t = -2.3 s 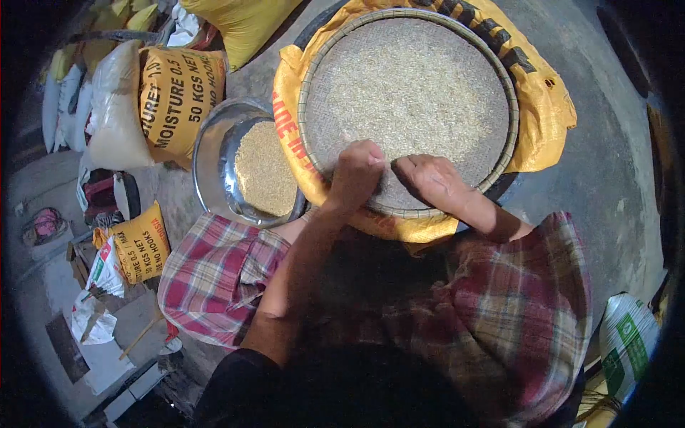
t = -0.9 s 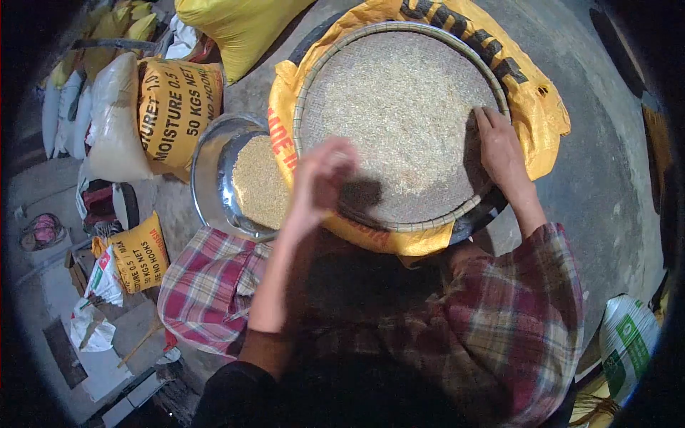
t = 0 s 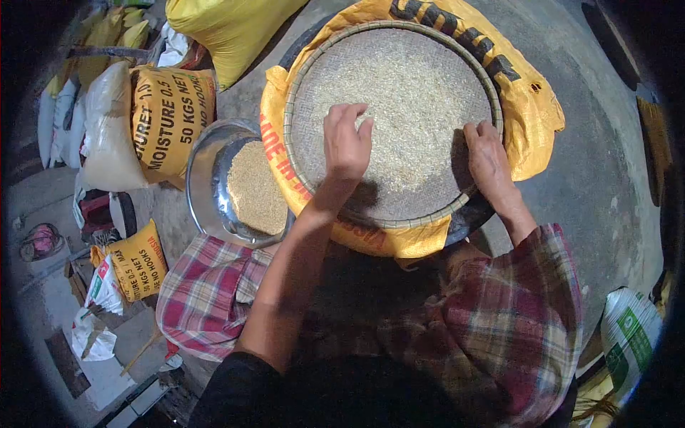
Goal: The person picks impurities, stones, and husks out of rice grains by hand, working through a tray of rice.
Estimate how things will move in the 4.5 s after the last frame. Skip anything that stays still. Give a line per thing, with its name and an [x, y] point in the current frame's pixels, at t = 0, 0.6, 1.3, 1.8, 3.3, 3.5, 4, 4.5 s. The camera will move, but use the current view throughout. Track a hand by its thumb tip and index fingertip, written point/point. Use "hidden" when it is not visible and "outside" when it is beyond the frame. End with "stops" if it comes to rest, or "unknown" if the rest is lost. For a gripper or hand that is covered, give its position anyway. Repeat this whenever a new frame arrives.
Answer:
left hand: [370, 123]/[363, 109] [422, 117]/[415, 111] [433, 121]/[432, 118] [447, 131]/[445, 129] [374, 137]/[376, 112] [340, 109]/[345, 94] [380, 139]/[390, 124] [362, 123]/[367, 113]
right hand: [473, 142]/[473, 136] [471, 141]/[475, 136] [468, 133]/[471, 124] [486, 121]/[489, 125] [429, 85]/[432, 90] [424, 68]/[427, 75] [426, 62]/[429, 68] [414, 74]/[417, 75]

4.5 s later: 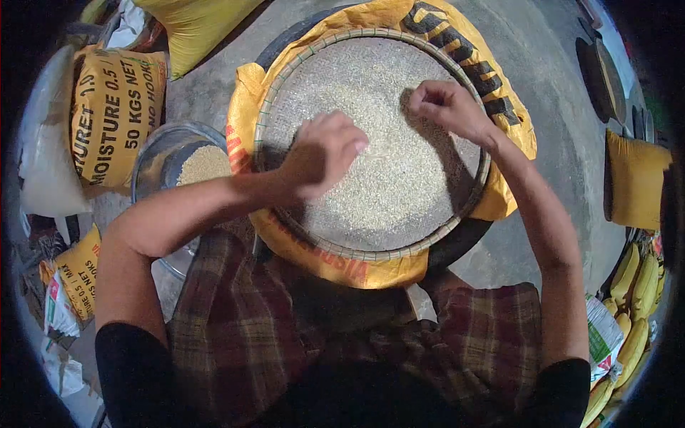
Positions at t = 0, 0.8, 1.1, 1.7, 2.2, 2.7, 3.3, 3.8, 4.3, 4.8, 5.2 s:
left hand: [355, 152]/[361, 140] [395, 147]/[397, 140] [383, 152]/[396, 142] [356, 136]/[361, 129] [384, 132]/[388, 124] [357, 130]/[356, 130] [363, 133]/[362, 130] [362, 135]/[380, 145] [205, 199]/[197, 194] [386, 99]/[395, 79] [388, 176]/[391, 167]
right hand: [418, 100]/[418, 102] [432, 158]/[433, 156] [410, 178]/[408, 169] [420, 166]/[417, 166] [425, 148]/[422, 145] [424, 150]/[421, 147] [413, 148]/[411, 148] [362, 171]/[359, 162] [431, 94]/[431, 92] [444, 100]/[442, 84] [410, 180]/[405, 149]

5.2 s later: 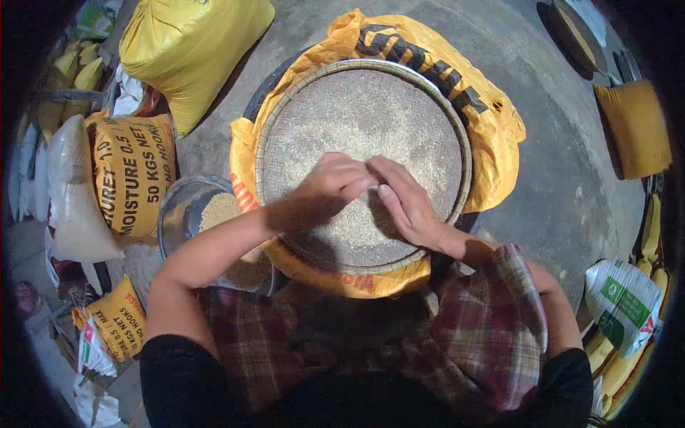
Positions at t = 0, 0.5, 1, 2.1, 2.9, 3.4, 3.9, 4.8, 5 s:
left hand: [365, 190]/[369, 183] [363, 122]/[364, 119] [347, 200]/[356, 186] [415, 184]/[412, 178] [429, 163]/[423, 157] [403, 155]/[401, 148] [407, 152]/[405, 145] [420, 156]/[408, 148] [416, 157]/[398, 152]
right hand: [384, 190]/[377, 164] [391, 167]/[375, 147] [393, 200]/[382, 175] [431, 179]/[432, 173] [449, 149]/[448, 145] [425, 169]/[430, 164] [437, 146]/[442, 143] [437, 155]/[442, 151] [425, 164]/[432, 153]

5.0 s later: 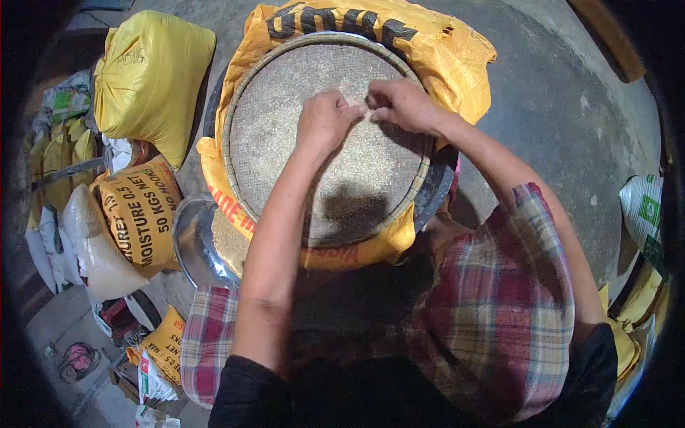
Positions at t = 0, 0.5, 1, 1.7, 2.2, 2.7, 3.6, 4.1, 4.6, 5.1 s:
pale rice grains: [332, 144] [332, 144] [332, 144] [332, 144] [332, 144] [332, 144] [317, 140] stops
left hand: [360, 111]/[341, 113] [379, 161]/[370, 157] [345, 142]/[332, 147] [357, 132]/[350, 136] [332, 128]/[344, 124] [215, 223]/[221, 233] [319, 195]/[322, 173] [325, 202]/[318, 197] [335, 189]/[325, 191] [337, 177]/[332, 161]
right hand: [374, 114]/[377, 101] [380, 109]/[388, 110] [378, 152]/[380, 143] [382, 134]/[387, 130] [340, 156]/[330, 147] [379, 163]/[376, 144] [340, 165]/[328, 164] [350, 152]/[347, 147] [348, 134]/[346, 121] [373, 105]/[366, 93]

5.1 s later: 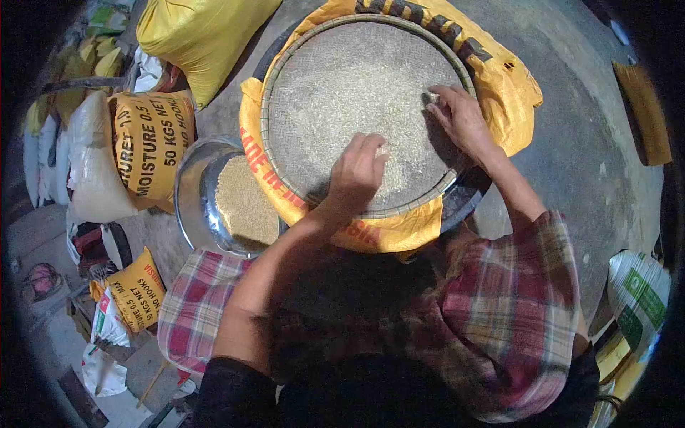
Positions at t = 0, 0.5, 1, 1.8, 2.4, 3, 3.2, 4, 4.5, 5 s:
pale rice grains: [362, 116] [362, 116] [362, 116] [362, 116] [366, 116] [363, 113] [367, 101] [367, 112] stops
left hand: [384, 158]/[384, 142] [396, 171]/[388, 165] [393, 135]/[390, 128] [366, 126]/[353, 128] [377, 176]/[369, 160] [343, 111]/[335, 113] [343, 87]/[338, 90] [347, 152]/[344, 148] [368, 155]/[363, 154] [391, 127]/[386, 121]
right hand: [435, 106]/[433, 93] [400, 144]/[399, 139] [420, 154]/[419, 147] [423, 97]/[422, 91] [395, 165]/[385, 157] [389, 127]/[389, 99] [405, 115]/[401, 91] [389, 165]/[385, 158] [395, 140]/[395, 131] [429, 130]/[433, 127]

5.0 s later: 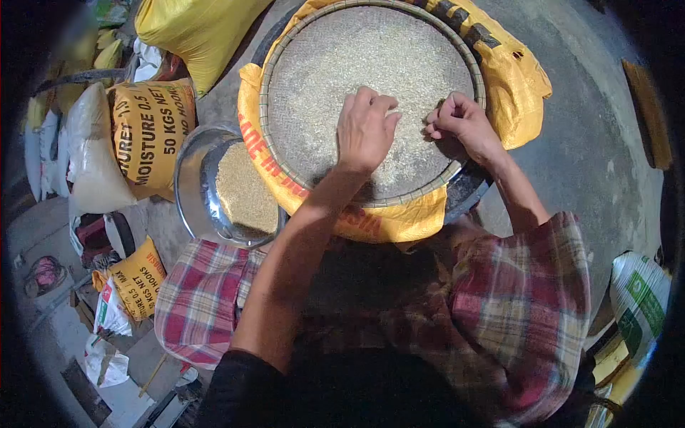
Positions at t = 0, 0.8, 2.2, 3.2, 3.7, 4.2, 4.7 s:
left hand: [393, 112]/[389, 106] [388, 102]/[379, 96] [375, 157]/[376, 159] [367, 153]/[363, 151] [339, 147]/[339, 148] [385, 150]/[374, 152] [415, 63]/[406, 60]
right hand: [433, 116]/[438, 114] [440, 113]/[447, 112] [413, 145]/[417, 146] [407, 154]/[410, 148] [408, 146]/[411, 144] [411, 152]/[409, 150] [441, 89]/[443, 86]

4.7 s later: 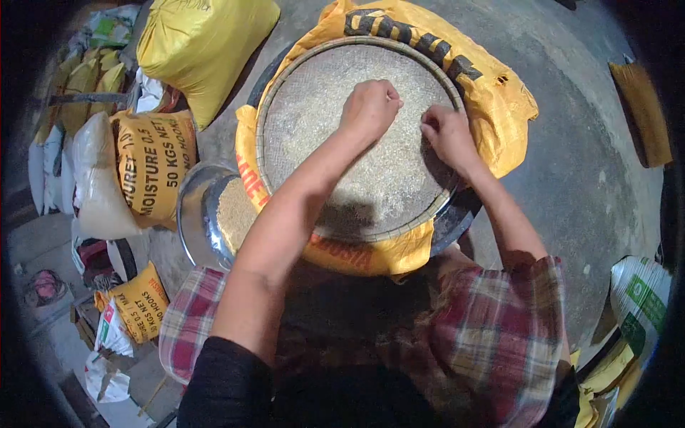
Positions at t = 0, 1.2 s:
left hand: [399, 102]/[391, 99] [402, 79]/[395, 80]
right hand: [425, 125]/[428, 122] [436, 113]/[440, 117]

